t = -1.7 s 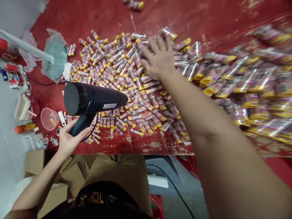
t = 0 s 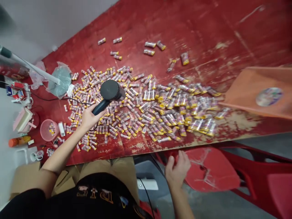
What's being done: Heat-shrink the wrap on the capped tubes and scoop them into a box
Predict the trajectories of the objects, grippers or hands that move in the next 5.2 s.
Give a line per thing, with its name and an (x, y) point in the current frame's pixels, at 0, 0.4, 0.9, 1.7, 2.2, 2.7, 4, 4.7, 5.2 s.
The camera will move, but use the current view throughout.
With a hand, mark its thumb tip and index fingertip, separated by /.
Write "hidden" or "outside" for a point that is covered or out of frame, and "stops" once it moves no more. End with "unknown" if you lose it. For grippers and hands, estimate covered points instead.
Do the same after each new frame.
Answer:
black heat gun: (110, 94) (110, 93) (114, 98) (100, 128) (96, 132) (97, 131) (104, 133) (105, 135) (104, 135)
left hand: (106, 111)/(102, 105) (106, 111)/(101, 105) (110, 116)/(104, 108) (95, 144)/(93, 135) (92, 149)/(90, 140) (95, 151)/(91, 142) (102, 150)/(98, 142) (101, 151)/(97, 144) (101, 152)/(98, 145)
right hand: (170, 157)/(179, 148) (164, 147)/(170, 139) (162, 145)/(165, 135) (146, 167)/(149, 156) (145, 165)/(146, 155) (127, 133)/(124, 125) (128, 109)/(123, 105) (125, 112)/(126, 103) (131, 144)/(131, 142)

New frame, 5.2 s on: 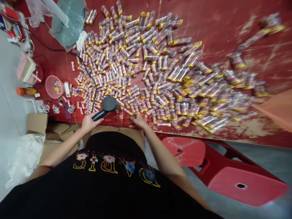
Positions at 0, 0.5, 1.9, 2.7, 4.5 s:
black heat gun: (109, 105) (118, 101) (147, 88) (201, 71) outside
left hand: (103, 119)/(100, 113) (112, 117)/(109, 110) (138, 109)/(131, 99) (179, 94)/(171, 83) (261, 70)/(244, 50)
right hand: (131, 117)/(131, 116) (145, 121)/(146, 118) (157, 95)/(170, 87) (179, 126)/(185, 116) unknown

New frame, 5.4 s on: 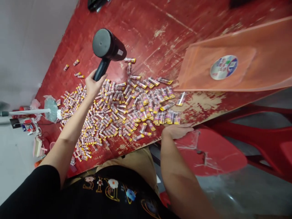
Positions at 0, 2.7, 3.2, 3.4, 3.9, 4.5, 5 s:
black heat gun: (108, 49) (106, 55) (133, 69) (134, 71) (109, 80) (83, 87) (83, 92)
left hand: (108, 75)/(103, 72) (103, 78)/(100, 77) (123, 92)/(120, 87) (124, 93)/(121, 89) (103, 99)/(100, 93) (84, 106)/(81, 103) (84, 110)/(80, 109)

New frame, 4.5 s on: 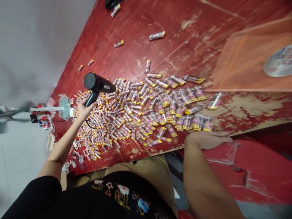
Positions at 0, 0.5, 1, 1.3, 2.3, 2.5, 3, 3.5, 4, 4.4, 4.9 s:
black heat gun: (97, 85) (96, 90) (85, 100) (87, 109) (107, 109) (115, 102) (123, 107) (104, 88) (126, 85) (104, 121) (108, 145)
left hand: (97, 104)/(94, 101) (96, 108)/(93, 107) (88, 116)/(85, 115) (88, 125)/(86, 122) (107, 127)/(105, 121) (114, 124)/(111, 117) (120, 123)/(116, 116) (109, 107)/(105, 103) (126, 107)/(123, 101) (101, 136)/(99, 129) (104, 162)/(102, 153)
right hand: (227, 136)/(222, 134) (221, 128)/(217, 125) unknown

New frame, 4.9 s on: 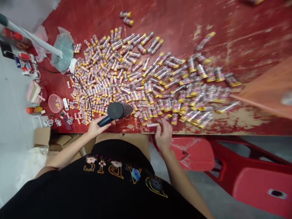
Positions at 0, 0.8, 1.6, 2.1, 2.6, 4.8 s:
black heat gun: (118, 111) (182, 102) (238, 70) (249, 55) (241, 66) (281, 26)
yellow-capped tube: (228, 108) (228, 108) (228, 108) (227, 93) (234, 91) (234, 91)
left hand: (109, 125)/(108, 117) (157, 117)/(160, 104) (196, 97)/(191, 82) (207, 87)/(197, 73) (199, 92)/(194, 77) (219, 67)/(211, 50)
right hand: (158, 126)/(161, 118) (207, 118)/(222, 114) (210, 129)/(220, 125) (231, 94)/(230, 87) (239, 123)/(244, 115) unknown

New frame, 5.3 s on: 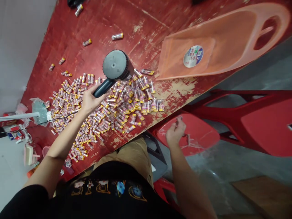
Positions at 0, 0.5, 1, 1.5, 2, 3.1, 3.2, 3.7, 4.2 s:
black heat gun: (116, 68) (104, 88) (105, 88) (100, 94) (109, 108) (112, 152) (111, 155) (120, 168) (136, 169)
left hand: (110, 96)/(104, 87) (100, 108)/(96, 100) (103, 110)/(97, 103) (99, 115)/(93, 107) (105, 124)/(101, 116) (102, 152)/(104, 148) (103, 151)/(106, 146) (90, 165)/(92, 164) (134, 125)/(140, 122)

